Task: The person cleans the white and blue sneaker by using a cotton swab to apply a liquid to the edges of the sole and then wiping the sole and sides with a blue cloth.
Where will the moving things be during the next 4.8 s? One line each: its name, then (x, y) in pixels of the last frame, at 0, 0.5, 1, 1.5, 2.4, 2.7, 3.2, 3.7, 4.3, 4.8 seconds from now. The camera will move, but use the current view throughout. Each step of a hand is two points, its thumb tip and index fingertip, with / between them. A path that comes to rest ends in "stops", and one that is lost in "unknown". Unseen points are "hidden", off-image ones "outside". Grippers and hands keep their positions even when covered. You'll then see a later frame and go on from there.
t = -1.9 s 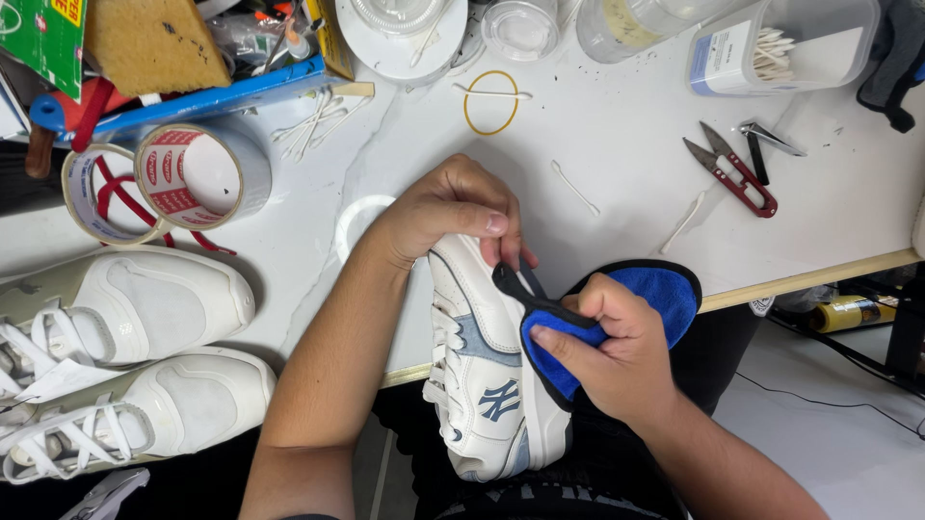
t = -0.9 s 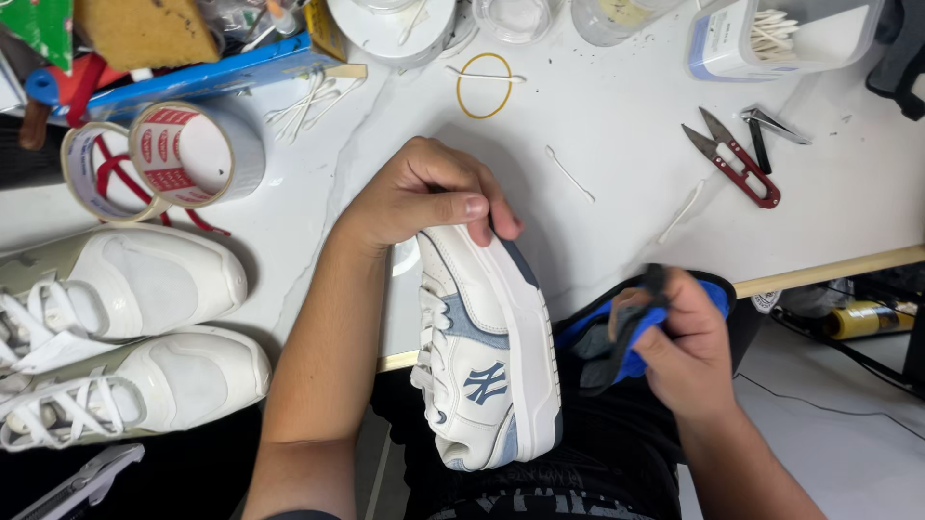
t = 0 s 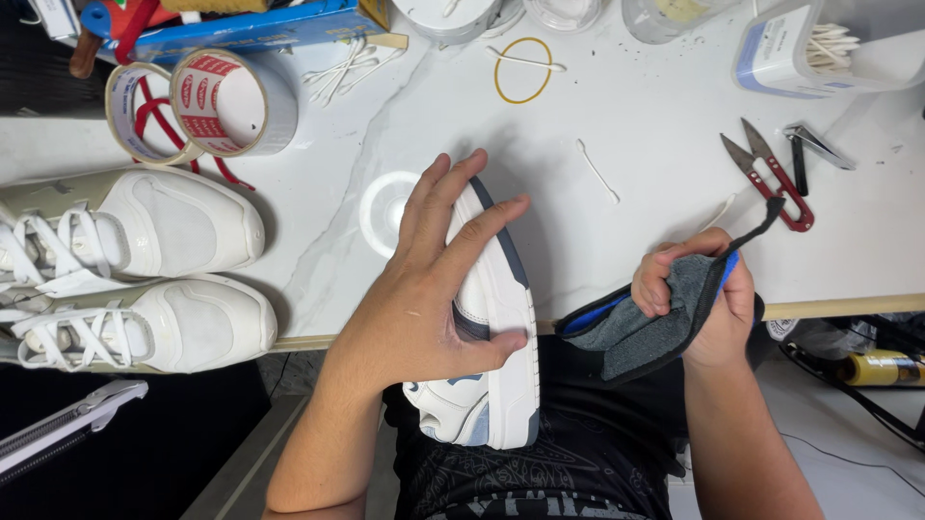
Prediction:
white and blue sneaker: (488, 325) (497, 326) (512, 322) (520, 322) (516, 328) (525, 330) (502, 334) (509, 337) (538, 338) (540, 302)
blue and grey cloth: (658, 315) (661, 322) (673, 319) (677, 317) (676, 321) (680, 319) (678, 319) (680, 318) (708, 316) (749, 324)
left hand: (508, 347)/(523, 215) (509, 312)/(531, 227) (543, 313)/(524, 263) (517, 311)/(533, 258) (542, 277)/(545, 261) (542, 303)/(564, 259) (532, 265)/(546, 257) (555, 299)/(562, 279) (588, 244)/(584, 239) (728, 411)/(691, 338)
right hand: (699, 262)/(672, 264) (713, 262)/(679, 277) (757, 261)/(690, 271) (766, 266)/(694, 268) (761, 264)/(694, 270) (763, 264)/(697, 267) (751, 263)/(696, 269) (744, 263)/(701, 268) (779, 266)/(709, 268) (817, 302)/(797, 293)

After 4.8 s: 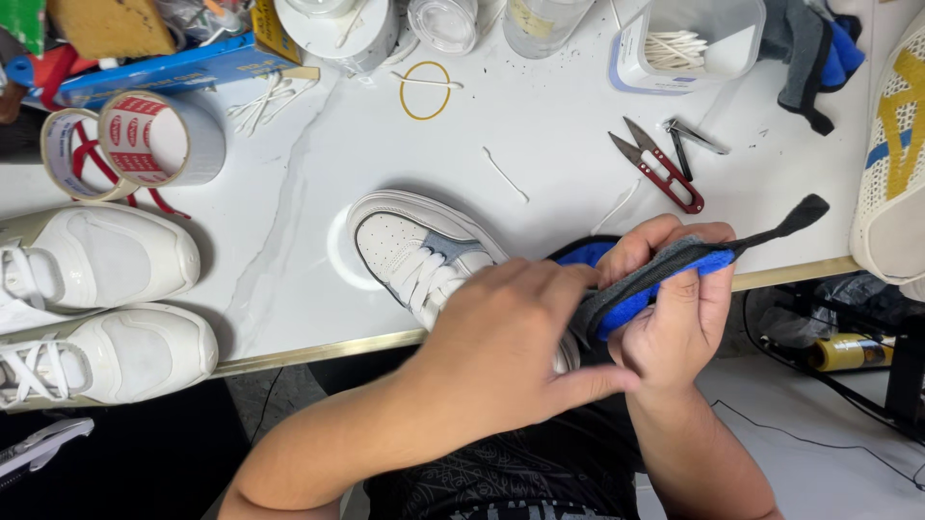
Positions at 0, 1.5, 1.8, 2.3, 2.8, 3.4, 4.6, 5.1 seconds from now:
blue and grey cloth: (636, 286) (724, 407) (723, 391) (667, 297) (640, 299) (642, 288) (638, 276) (631, 282)
left hand: (611, 359)/(577, 300) (671, 458)/(695, 454) (678, 470)/(715, 478) (575, 276)/(594, 226) outside outside outside outside
right hand: (682, 257)/(672, 254) (698, 395)/(790, 396) (740, 318)/(769, 346) (697, 247)/(671, 225) (644, 259)/(629, 239) (663, 241)/(628, 234) (660, 219)/(647, 241) (645, 231)/(627, 238)

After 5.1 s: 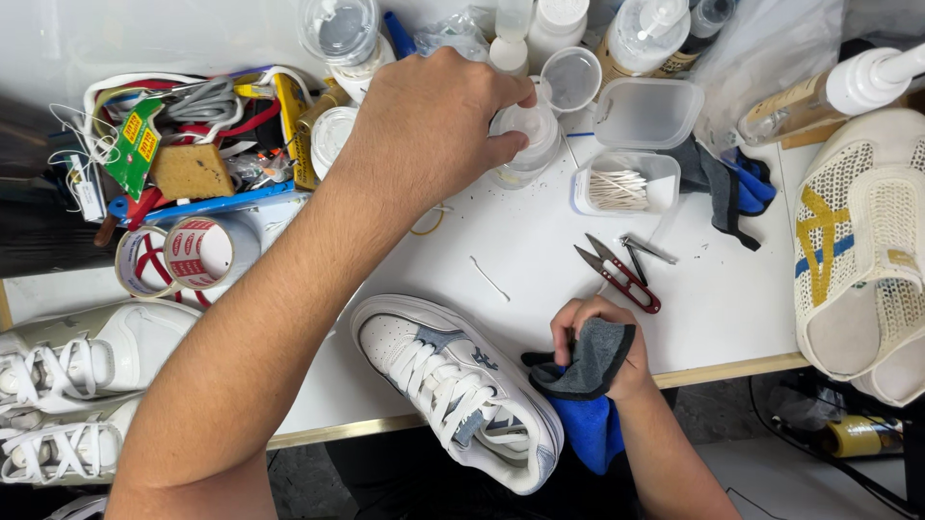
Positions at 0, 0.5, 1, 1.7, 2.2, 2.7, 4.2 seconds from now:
left hand: (521, 142)/(523, 100) (520, 139)/(522, 96) (514, 137)/(516, 96) (521, 135)/(524, 100) (516, 128)/(516, 98) (506, 123)/(498, 107) (502, 102)/(505, 93)
right hand: (591, 334)/(582, 339) (584, 341)/(591, 332) (602, 324)/(590, 328) (611, 327)/(596, 335) (601, 324)/(594, 334) (595, 323)/(593, 333) (606, 315)/(591, 327)

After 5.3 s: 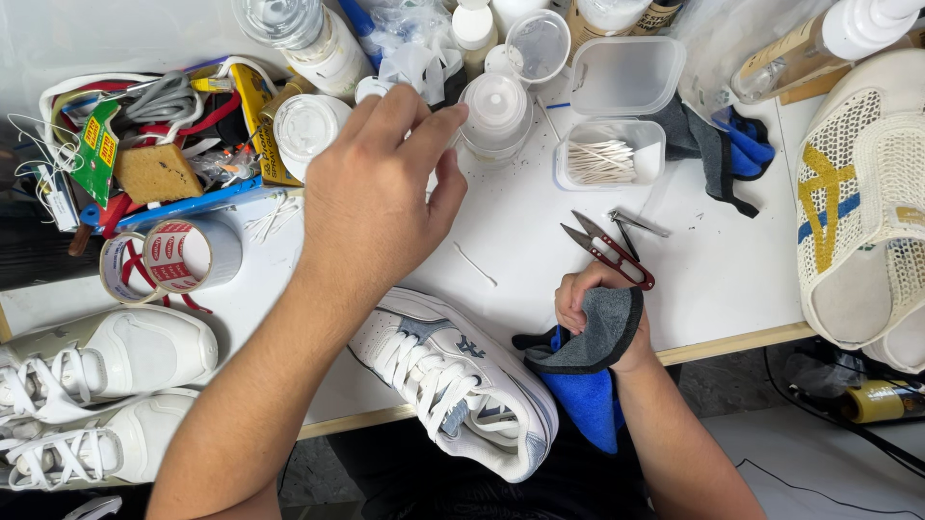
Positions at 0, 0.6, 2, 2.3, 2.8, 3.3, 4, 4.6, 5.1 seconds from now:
white and blue sneaker: (455, 378) (455, 378) (455, 378) (455, 378) (455, 378) (455, 378) (442, 375) (425, 406) (432, 398)
blue and grey cloth: (587, 354) (594, 350) (622, 204) (623, 204) (607, 224) (619, 276) (613, 376) (589, 406) (554, 433)
left hand: (443, 161)/(460, 112) (322, 317)/(308, 281) (324, 412)/(334, 405) (323, 413)/(336, 402) (324, 414)/(337, 403) (354, 428)/(339, 435) (375, 296)/(373, 280) (361, 325)/(353, 280) (365, 343)/(414, 273)
right hand: (600, 301)/(585, 310) (609, 294)/(596, 304) (536, 90)/(552, 116) (533, 95)/(554, 119) (559, 116)/(562, 151) (637, 229)/(593, 270) (614, 334)/(613, 350) (558, 393)/(582, 397) (547, 425)/(527, 422)

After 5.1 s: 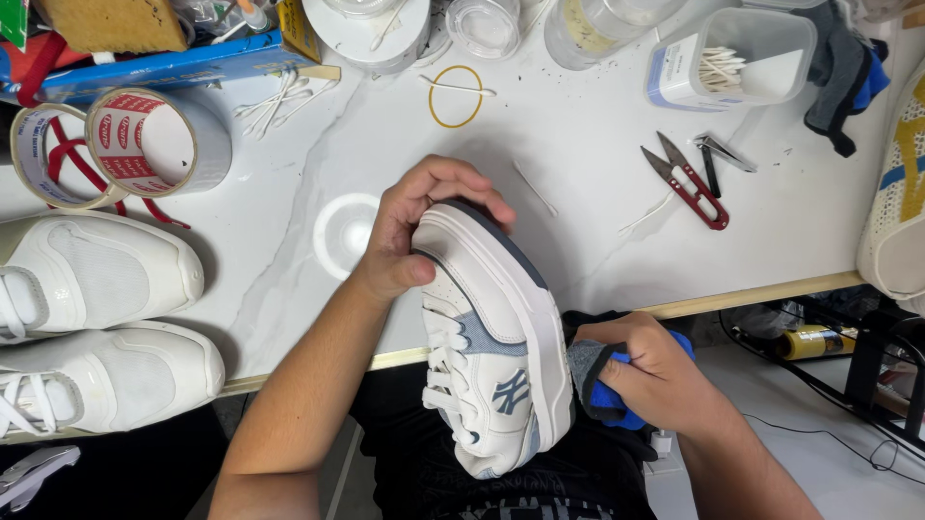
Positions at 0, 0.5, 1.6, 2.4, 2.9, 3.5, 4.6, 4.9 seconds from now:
white and blue sneaker: (491, 339) (498, 341) (500, 343) (473, 357) stops
blue and grey cloth: (607, 376) (605, 375) (590, 345) (573, 361) (568, 355) (570, 379) (561, 342) (563, 371)
left hand: (429, 273)/(479, 185) (465, 267)/(493, 220) (480, 250)/(496, 222) (446, 238)/(491, 239) (443, 242)/(491, 238) stops
right hand: (601, 368)/(574, 362) (581, 347)/(575, 364) (562, 290)/(562, 321) (542, 326)/(535, 343) (539, 318)/(532, 337) (538, 340)/(530, 354) (530, 311)/(523, 318) (536, 340)/(527, 344)

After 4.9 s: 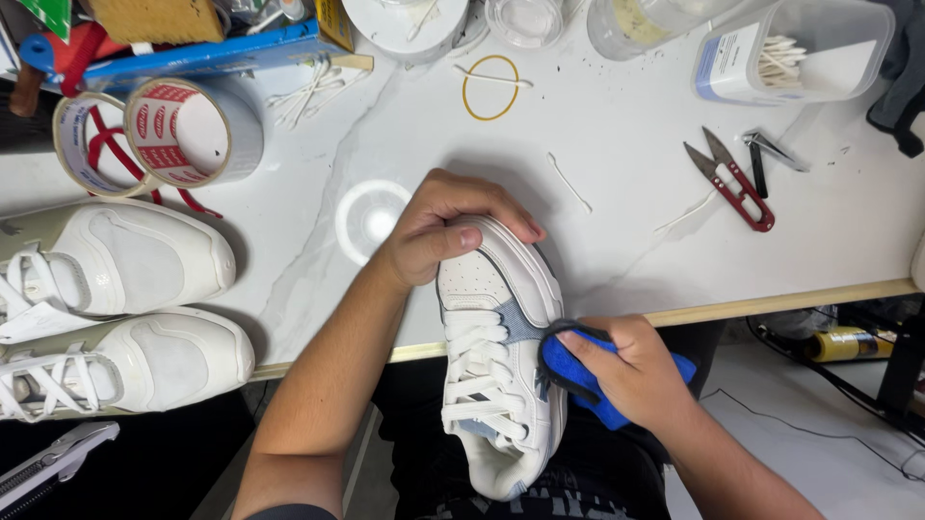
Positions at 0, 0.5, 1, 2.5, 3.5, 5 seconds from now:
blue and grey cloth: (590, 370) (587, 367) (639, 357) (583, 375) (571, 375) (571, 359)
left hand: (475, 242)/(524, 236) (475, 246)/(523, 240) (441, 243)/(506, 239) (438, 226)/(498, 246) (446, 188)/(508, 237) (467, 184)/(523, 227)
right hand: (563, 338)/(553, 341) (562, 333)/(554, 339) (626, 331)/(618, 316) (552, 343)/(601, 350) (558, 347)/(592, 365) (560, 323)/(572, 332)

